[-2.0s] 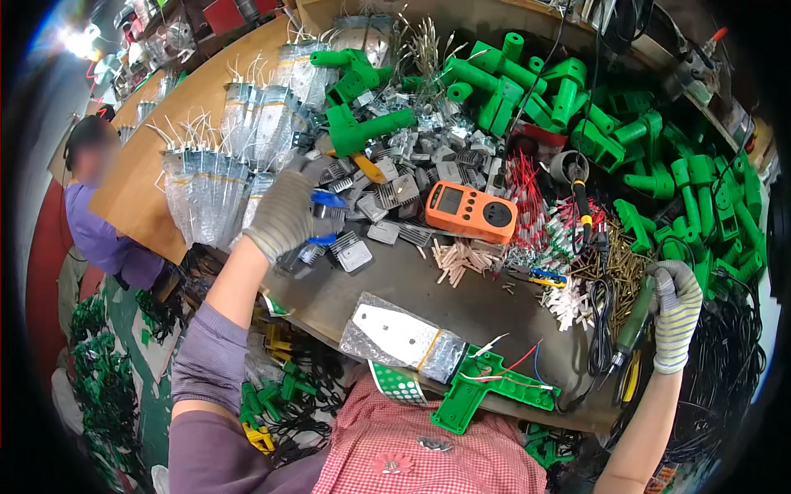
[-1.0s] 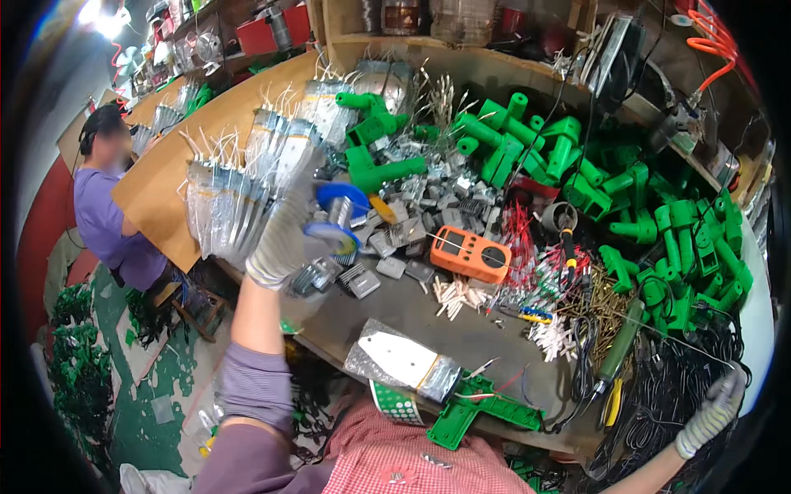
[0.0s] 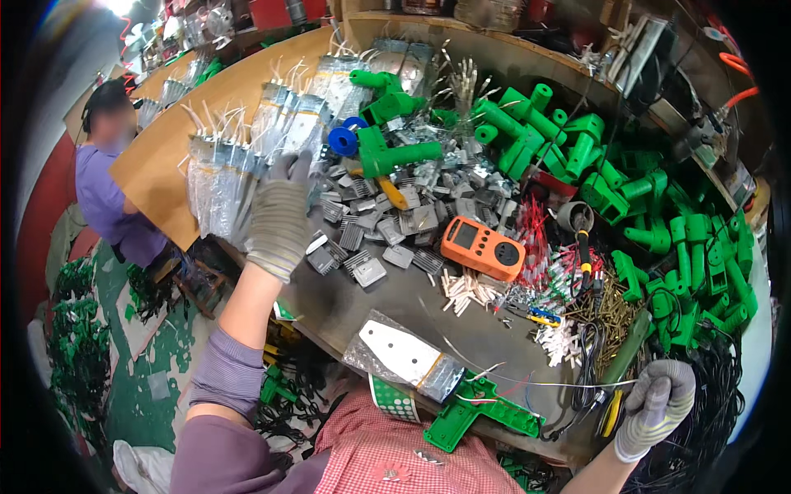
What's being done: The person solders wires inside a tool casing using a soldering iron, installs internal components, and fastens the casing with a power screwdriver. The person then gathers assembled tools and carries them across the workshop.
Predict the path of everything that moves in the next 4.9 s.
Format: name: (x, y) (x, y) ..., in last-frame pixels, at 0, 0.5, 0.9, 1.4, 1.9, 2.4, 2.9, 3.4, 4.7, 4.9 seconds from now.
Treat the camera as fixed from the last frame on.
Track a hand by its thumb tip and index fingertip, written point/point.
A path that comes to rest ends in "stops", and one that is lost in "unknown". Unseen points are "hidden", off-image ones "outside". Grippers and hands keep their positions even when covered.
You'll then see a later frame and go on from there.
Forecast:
length of solder wire: (544, 383) (527, 373) (513, 364) (496, 353) (512, 369) (511, 371) (514, 369) (515, 370) (508, 370) (482, 352)
black and yellow soldering iron: (583, 249) (583, 249) (583, 249) (612, 254) (610, 390) (602, 389) (600, 388) (598, 386) (615, 387) (629, 356)
left hand: (316, 201)/(310, 161) (430, 237)/(419, 241) (484, 329)/(490, 315) (481, 349)/(486, 339) (491, 372)/(503, 362) (489, 375)/(503, 364) (494, 374)/(505, 366) (497, 375)/(500, 368) (482, 368)/(497, 361) (456, 350)/(476, 346)
right hand: (665, 380)/(658, 370) (578, 341)/(574, 333) (542, 322)/(539, 322) (598, 262)/(608, 247) (665, 390)/(647, 385) (652, 389)/(634, 385) (651, 388)/(633, 382) (648, 387)/(631, 383) (662, 392)/(650, 381) (662, 384)/(647, 368)

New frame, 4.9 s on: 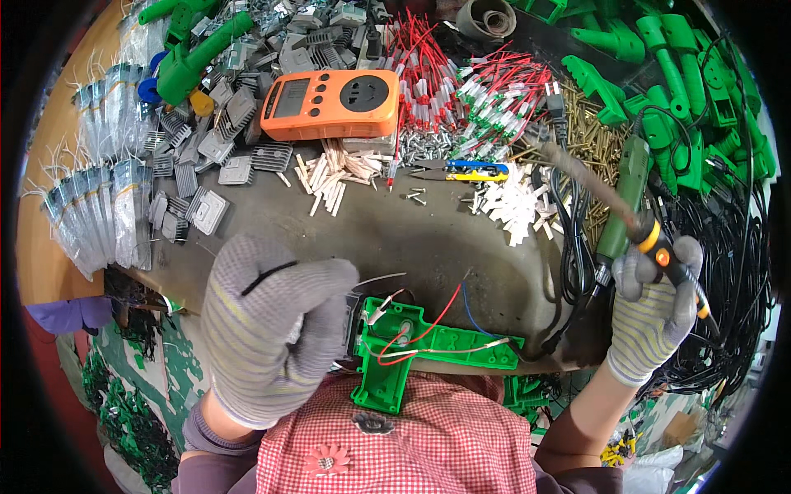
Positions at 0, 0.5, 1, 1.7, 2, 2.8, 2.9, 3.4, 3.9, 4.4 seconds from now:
length of solder wire: (371, 279) (383, 295) (390, 285) (210, 255) (244, 265) (223, 255) (230, 251) (257, 235) (278, 224) (278, 224)
black and yellow soldering iron: (645, 232) (567, 294) (562, 282) (635, 187) (536, 213) (532, 215) (555, 206) (571, 69) (508, 46) (508, 46)
left hand: (318, 294)/(339, 285) (350, 307)/(358, 286) (351, 287)/(360, 278) (330, 335)/(335, 326) (382, 344)/(394, 339) (373, 341)/(380, 328) (307, 293)/(315, 280) (294, 211)/(298, 203) (337, 339)/(338, 325) (404, 385)/(406, 367)
right hand: (701, 284)/(672, 245) (654, 258)/(615, 265) (651, 251)/(611, 254) (691, 131)/(654, 131) (561, 107)/(538, 152) (562, 114)/(537, 154) (593, 108)/(566, 147) (582, 98)/(580, 74) (535, 316)/(554, 291) (496, 380)/(501, 356)

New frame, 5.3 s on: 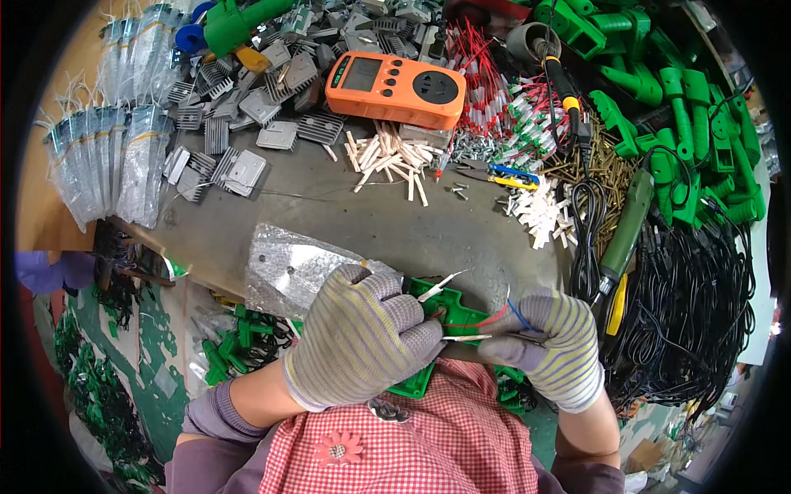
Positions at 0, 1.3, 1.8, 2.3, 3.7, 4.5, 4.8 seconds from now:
left hand: (419, 350)/(419, 339) (480, 328)/(478, 315) (474, 326)/(474, 310) (474, 333)/(476, 317) (481, 333)/(487, 315) (481, 338)/(476, 328) (479, 337)/(472, 326)
right hand: (476, 355)/(494, 336) (567, 242)/(575, 232) (540, 304)/(545, 287) (524, 316)/(522, 307) (510, 327)/(521, 318) (526, 336)/(531, 314) (511, 340)/(511, 318)

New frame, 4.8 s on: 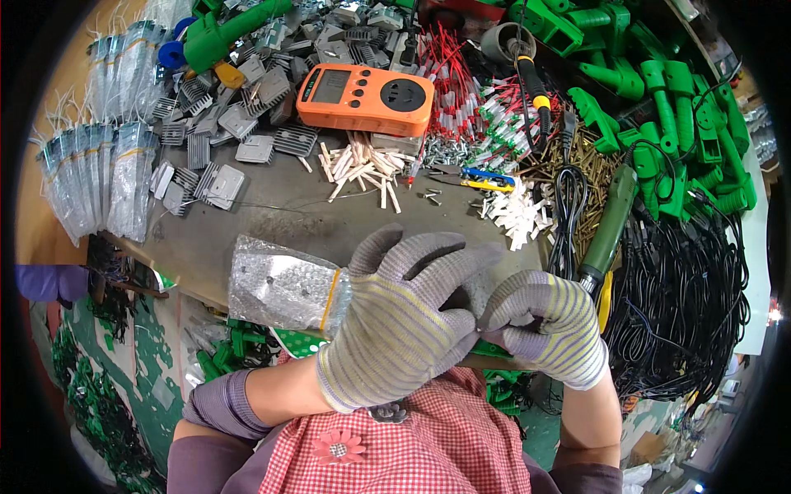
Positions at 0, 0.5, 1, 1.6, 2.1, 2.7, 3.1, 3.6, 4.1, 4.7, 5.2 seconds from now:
green tool casing with wrapped heating plate: (484, 350) (484, 350) (390, 318) (403, 291) (403, 291) (395, 274) (394, 269) (389, 267) (380, 260) (396, 270) (391, 265)
bundled black power cord: (570, 212) (570, 212) (616, 165) (570, 164) stops
small finned aluminium heat sink: (256, 149) (256, 149) (256, 149) (265, 149) (300, 224) (370, 345) hidden hidden hidden (380, 337) (380, 337)
small white insulating sleeve: hidden (484, 319) (465, 221) stops
left hand: (458, 342)/(449, 331) (465, 337)/(461, 315) (353, 337)/(369, 257) (250, 157)/(256, 137) (390, 420)/(413, 390) (358, 373)/(376, 323) (357, 356)/(378, 324) (346, 356)/(362, 323) (357, 356)/(363, 321) (408, 239)/(396, 186) (262, 42)/(244, 34)
right hand: (491, 344)/(490, 322) (511, 315)/(517, 304) (607, 192)/(625, 136) (515, 322)/(526, 295) (416, 416)/(412, 381) (414, 370)/(415, 351) (423, 363)/(421, 351) (420, 358)/(419, 348) (405, 362)/(410, 347) (411, 365)/(421, 343) (413, 365)/(420, 343)

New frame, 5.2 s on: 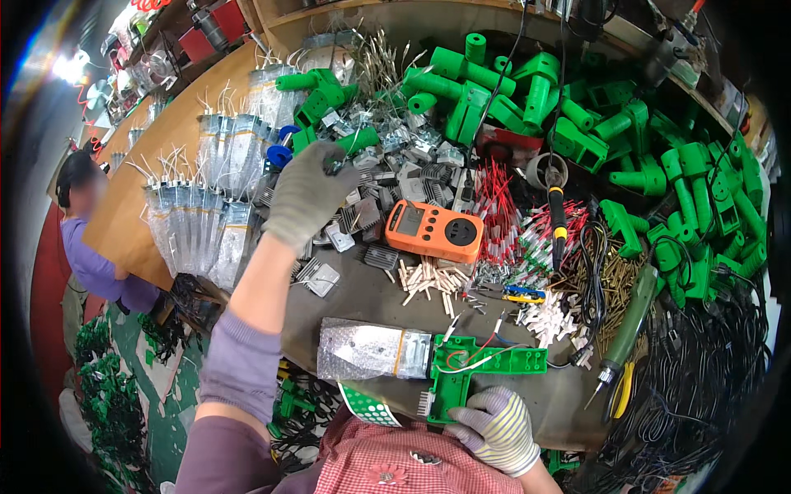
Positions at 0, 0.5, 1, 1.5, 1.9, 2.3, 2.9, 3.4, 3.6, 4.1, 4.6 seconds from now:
green tool casing with wrapped heating plate: (442, 356) (445, 357) (445, 357) (445, 357) (435, 360) (437, 364) (435, 363) (434, 362) (432, 357) (426, 349) (430, 347)
metal thermostat with thin probe: (334, 163) (384, 300) (467, 411) hidden hidden hidden hidden hidden hidden hidden hidden
left hand: (357, 173)/(341, 160) (368, 278)/(391, 296) (457, 386)/(436, 312) (405, 436)/(442, 407) (419, 433)/(436, 397) (420, 433)/(439, 403) (424, 432)/(438, 405) (424, 430)/(442, 404) (396, 421)/(413, 399) (380, 370)/(372, 368) (391, 374)/(380, 365)
right hand: (447, 435)/(456, 416) (478, 384)/(474, 374) (472, 357)/(455, 346) (495, 450)/(491, 433) (545, 432)/(547, 417) (536, 442)/(535, 416) (511, 414)/(507, 398) (471, 410)/(458, 378) (463, 402)/(449, 372) (449, 390)/(434, 361) (453, 386)/(442, 354)

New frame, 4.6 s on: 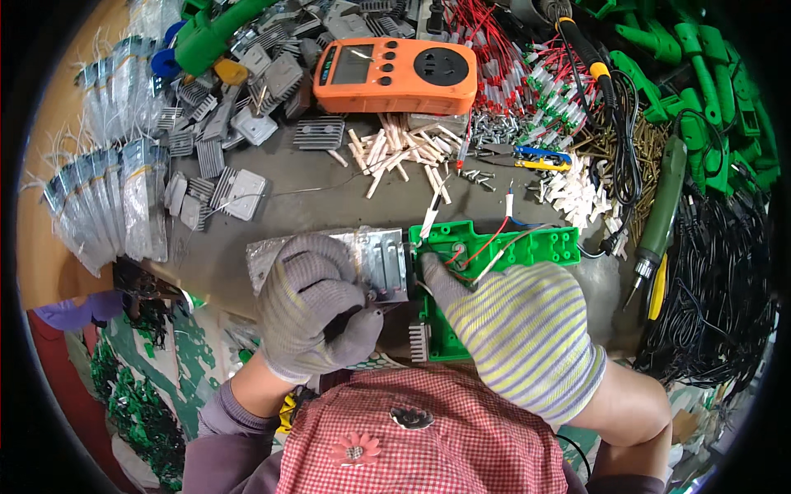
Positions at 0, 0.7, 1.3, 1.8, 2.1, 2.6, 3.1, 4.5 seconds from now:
length of solder wire: (272, 193) (272, 193) (272, 193) (272, 193) (272, 193) (272, 193) (272, 193) (424, 314)
black and yellow soldering iron: (580, 43) (580, 43) (580, 43) (580, 43) (580, 43) (580, 43) (583, 47) (603, 254)
metal thermostat with thin probe: hidden (448, 386) (446, 393) (463, 327) (463, 303) (463, 302) (468, 317) (459, 333)
left hand: (376, 311)/(356, 305) (429, 350)/(443, 346) (438, 343)/(448, 344) (434, 354)/(435, 353) (434, 351)/(435, 349) (431, 347)/(435, 344) (435, 348)/(440, 349) (397, 315)/(407, 298)
right hand: (468, 310)/(442, 263) (469, 320)/(430, 268) (460, 400)/(439, 405) (469, 332)/(488, 306) (458, 354)/(462, 338) (451, 365)/(458, 338) (589, 52)/(563, 21) (673, 228)/(645, 202)

